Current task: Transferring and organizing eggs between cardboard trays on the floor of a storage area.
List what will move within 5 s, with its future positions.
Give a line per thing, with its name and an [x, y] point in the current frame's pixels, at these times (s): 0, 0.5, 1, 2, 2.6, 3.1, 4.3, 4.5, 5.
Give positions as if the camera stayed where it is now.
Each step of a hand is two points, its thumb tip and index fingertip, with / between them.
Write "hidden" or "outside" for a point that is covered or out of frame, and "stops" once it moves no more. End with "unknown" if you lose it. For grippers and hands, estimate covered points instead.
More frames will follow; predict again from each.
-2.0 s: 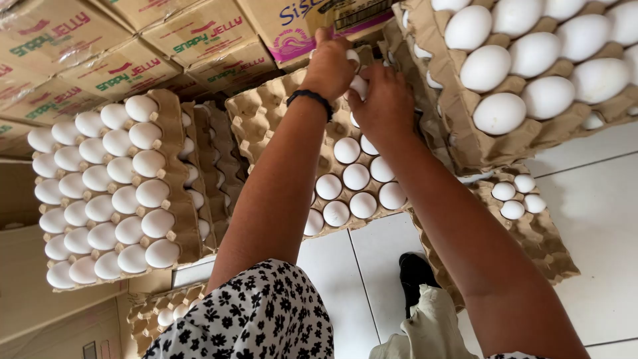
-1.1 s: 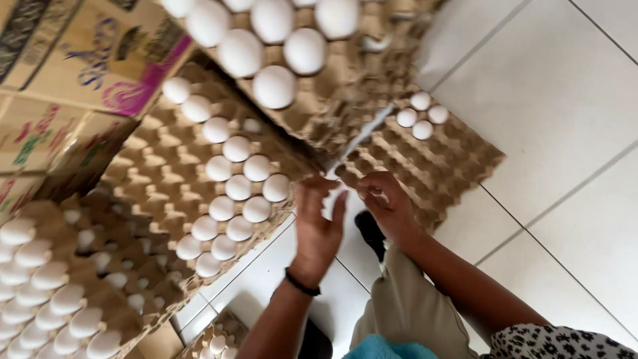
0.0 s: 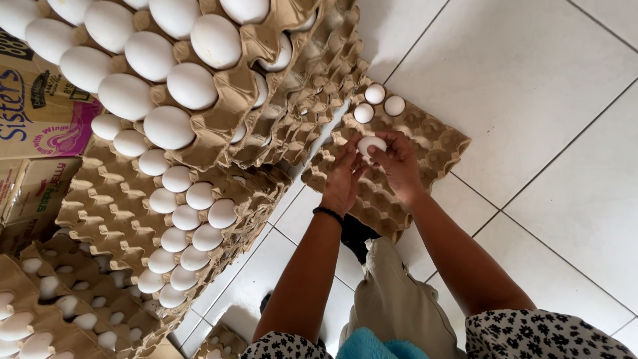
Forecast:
white egg: [371, 147] [367, 157] [359, 164] [280, 250] [25, 229] [108, 155] [122, 171] stops
white egg: [395, 106] [395, 106] [395, 94] [318, 209] [80, 219] [115, 189] [146, 189] stops
left hand: [350, 145]/[358, 136] [372, 163]/[367, 142] [359, 156]/[359, 149] [268, 253]/[288, 219] [60, 219]/[27, 202] [121, 154]/[113, 143] [97, 181]/[58, 172] [269, 225]/[264, 219] [343, 165]/[350, 162]
right hand: [372, 148]/[377, 136] [385, 141]/[371, 155] [386, 111]/[401, 82] [326, 184]/[303, 202] [85, 234]/[49, 215] [115, 208]/[96, 180] [250, 230]/[243, 226] [329, 174]/[326, 169] [356, 136]/[359, 108]

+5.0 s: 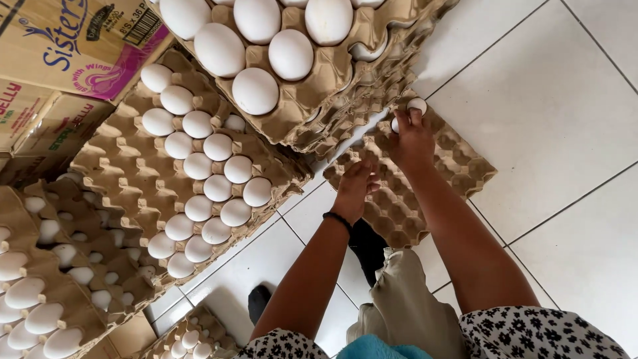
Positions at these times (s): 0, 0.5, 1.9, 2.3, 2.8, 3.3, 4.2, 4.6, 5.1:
white egg: [399, 125] [379, 151] [365, 173] [364, 225] [155, 244] [152, 185] [164, 184] [161, 171] [161, 171]
white egg: [417, 106] [417, 106] [407, 119] [387, 183] [266, 239] [151, 220] [176, 197] stops
brown cardboard egg tray: [411, 172] [411, 172] [411, 172] [411, 172] [411, 172] [411, 172] [411, 172] [427, 160] [464, 153]
left hand: [368, 164]/[374, 163] [371, 163]/[365, 145] [371, 178]/[365, 157] [363, 240]/[373, 204] [146, 264]/[140, 224] [160, 192]/[137, 174] [167, 192]/[158, 170] [157, 204]/[141, 183] [176, 316]/[156, 299]
right hand: [386, 138]/[395, 111] [386, 148]/[388, 140] [403, 126]/[414, 106] [397, 165]/[381, 176] [269, 264]/[254, 232] [157, 233]/[128, 219] [256, 252]/[237, 255] [438, 213]/[452, 213] [478, 205]/[480, 206]

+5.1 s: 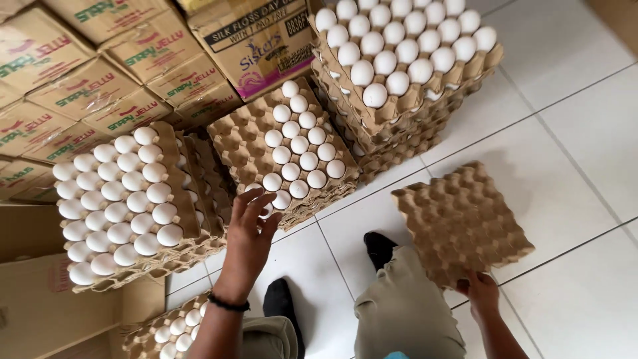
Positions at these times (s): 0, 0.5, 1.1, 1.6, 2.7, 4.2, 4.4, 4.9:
brown cardboard egg tray: [462, 224] [550, 56] [456, 15] outside stops
cardboard tray full of eggs: [122, 207] [122, 207] [122, 207] [122, 207] [122, 207] [146, 180] [145, 180] [143, 192]
white egg: [169, 235] [169, 235] [169, 235] [169, 235] [169, 235] [193, 208] [195, 206] [206, 224]
white egg: [164, 213] [164, 213] [164, 213] [164, 213] [164, 213] [188, 187] [189, 186] [199, 197]
white egg: [159, 192] [159, 192] [159, 192] [159, 192] [159, 192] [181, 168] [181, 167] [190, 172]
white egg: [155, 173] [155, 173] [155, 173] [155, 173] [155, 173] [176, 149] [175, 149] [181, 147]
left hand: [278, 215]/[274, 196] [305, 195]/[299, 179] [289, 202]/[289, 188] [302, 193]/[300, 182] [48, 260]/[36, 261] [84, 199]/[94, 205] [76, 201]/[98, 210] [62, 213]/[79, 221]
right hand: [467, 266]/[466, 271] [561, 135]/[557, 140] [464, 52]/[475, 64] [430, 79]/[438, 70] [189, 166]/[193, 160] [199, 138]/[201, 140] [202, 139]/[207, 140] [220, 132]/[219, 129]

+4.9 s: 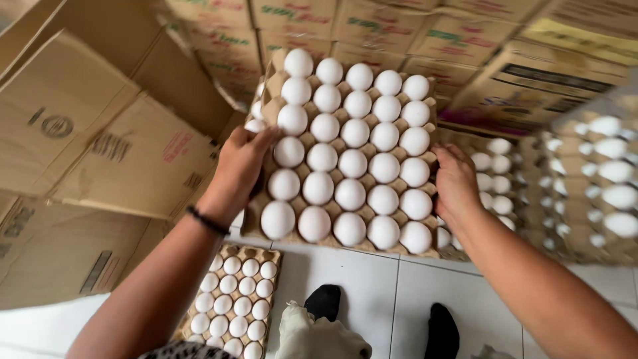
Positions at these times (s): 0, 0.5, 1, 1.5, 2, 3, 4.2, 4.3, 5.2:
cardboard tray full of eggs: [346, 155] outside outside outside outside [517, 338] [554, 358] stops
white egg: [416, 237] outside outside outside outside outside outside outside outside
white egg: [416, 203] outside outside outside outside outside stops
white egg: [415, 172] outside outside outside outside outside outside stops
white egg: [415, 141] outside outside outside outside outside outside stops
left hand: [273, 128]/[266, 140] [565, 273]/[517, 273] outside [587, 357]/[566, 345] [516, 314]/[497, 304] [508, 319]/[486, 302] outside outside outside
right hand: [441, 146]/[437, 140] outside outside outside outside outside outside outside outside

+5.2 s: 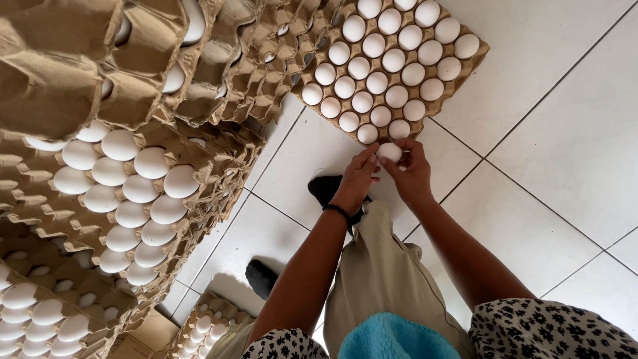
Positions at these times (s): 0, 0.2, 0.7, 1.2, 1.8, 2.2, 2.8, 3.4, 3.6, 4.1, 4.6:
white egg: [390, 153] [392, 151] [389, 153] [378, 156] [362, 162] [312, 199] [98, 305] [68, 241] [95, 217] [111, 203] [104, 205]
white egg: [399, 130] [399, 130] [399, 130] [404, 128] [404, 148] [381, 156] [245, 175] [130, 163] [132, 166] [140, 164] [126, 175]
left hand: [375, 158]/[379, 146] [378, 156]/[383, 143] [397, 164]/[392, 138] [392, 167]/[381, 142] [364, 176]/[364, 145] [289, 204]/[318, 168] [81, 329]/[91, 274] [75, 239]/[49, 237] [107, 219]/[81, 212] [125, 207]/[99, 199] [116, 205]/[95, 201]
right hand: [383, 160]/[398, 144] [407, 144]/[396, 140] [400, 138]/[383, 155] [392, 140]/[407, 117] [413, 139]/[395, 133] [378, 147]/[347, 141] [157, 267]/[145, 225] [86, 233]/[64, 207] [98, 222]/[67, 203] [117, 207]/[103, 190] [105, 210]/[79, 197]

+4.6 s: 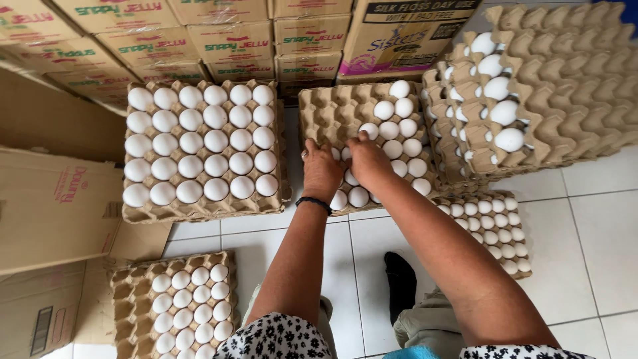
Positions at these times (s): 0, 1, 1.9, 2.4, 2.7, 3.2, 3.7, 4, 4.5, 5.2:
white egg: [543, 269] [543, 269] [540, 257] [554, 263] [556, 254] [571, 249] [607, 247] [618, 241] [587, 222] [400, 105]
white egg: [533, 267] [533, 267] [533, 267] [533, 267] [535, 257] [534, 261] [579, 260] [590, 252] [572, 230] [469, 154]
left hand: [345, 163]/[330, 147] [458, 266]/[454, 264] [480, 263]/[473, 257] [496, 261]/[486, 253] [511, 261]/[497, 250] [519, 257]/[514, 247] [531, 237]/[536, 244] [527, 235]/[530, 233] [493, 224]/[492, 210] [388, 114]/[376, 96]
right hand: [351, 161]/[344, 140] [473, 269]/[467, 261] [494, 260]/[504, 260] [522, 266]/[509, 260] [504, 262]/[512, 259] [505, 262]/[517, 263] [553, 263]/[541, 251] [558, 262]/[545, 243] [508, 248]/[526, 224] [446, 163]/[446, 147]

